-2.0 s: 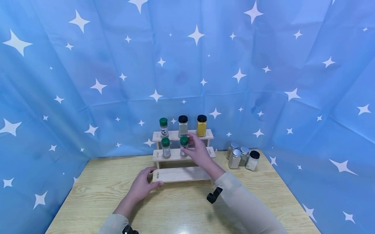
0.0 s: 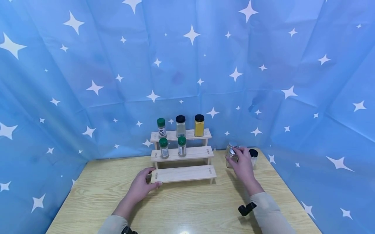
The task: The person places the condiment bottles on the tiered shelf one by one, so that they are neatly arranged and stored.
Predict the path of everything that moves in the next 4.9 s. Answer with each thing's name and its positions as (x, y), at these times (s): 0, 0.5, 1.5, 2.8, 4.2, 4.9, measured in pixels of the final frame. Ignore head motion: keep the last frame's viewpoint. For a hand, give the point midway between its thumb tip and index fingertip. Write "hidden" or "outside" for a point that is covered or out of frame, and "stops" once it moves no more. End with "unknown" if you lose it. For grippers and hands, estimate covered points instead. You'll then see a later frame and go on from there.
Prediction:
silver-lidded jar of pale spice: (231, 158) (231, 160) (228, 160) (208, 147) (201, 146) (202, 145)
right hand: (235, 154) (234, 156) (234, 155) (212, 142) (205, 141) (230, 144)

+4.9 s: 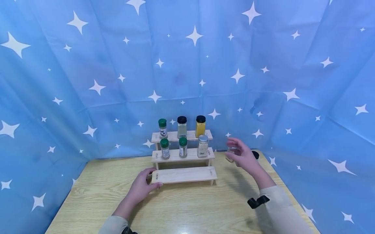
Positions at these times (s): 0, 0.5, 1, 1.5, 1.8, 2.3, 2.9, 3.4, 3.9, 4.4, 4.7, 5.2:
black-lidded jar of white seasoning: (255, 155) (255, 155) (251, 161) (252, 161) (252, 162) (243, 161) (219, 164) (197, 166) (180, 167) (169, 168) (166, 169) (165, 170)
right hand: (231, 145) (256, 149) (260, 155) (257, 155) (258, 156) (250, 156) (224, 159) (201, 160) (183, 160) (171, 163) (168, 164) (168, 165)

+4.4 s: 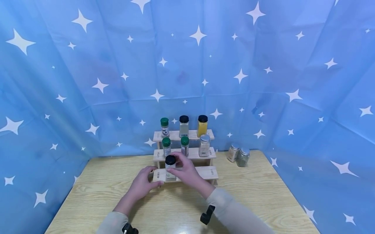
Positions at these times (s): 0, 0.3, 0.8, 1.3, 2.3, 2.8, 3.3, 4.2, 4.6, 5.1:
silver-lidded jar of green herbs: (243, 157) (243, 157) (243, 157) (243, 157) (243, 157) (243, 157) (243, 158) (242, 159) (240, 160) (229, 161)
right hand: (173, 162) (170, 163) (170, 164) (181, 164) (251, 156) (252, 152) (248, 153) (248, 155) (246, 156) (234, 158)

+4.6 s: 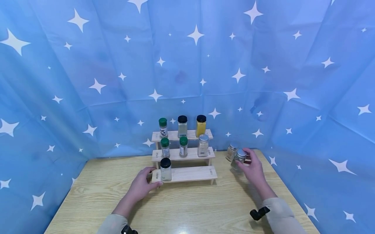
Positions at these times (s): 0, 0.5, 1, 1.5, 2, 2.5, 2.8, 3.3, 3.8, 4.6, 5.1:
silver-lidded jar of green herbs: (238, 159) (228, 160) (211, 165) (194, 168) (185, 167) (182, 168) stops
right hand: (244, 156) (233, 157) (215, 163) (197, 163) (187, 162) (184, 164) (184, 164) (186, 165) (218, 160) (236, 148) (237, 148)

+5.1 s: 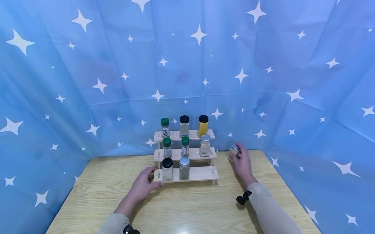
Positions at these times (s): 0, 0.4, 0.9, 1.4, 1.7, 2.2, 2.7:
silver-lidded jar of tan spice: (233, 153) (233, 156) (232, 158) (224, 159) (214, 162) (208, 165) (207, 168)
right hand: (239, 149) (238, 151) (237, 154) (228, 156) (219, 157) (211, 161) (209, 163)

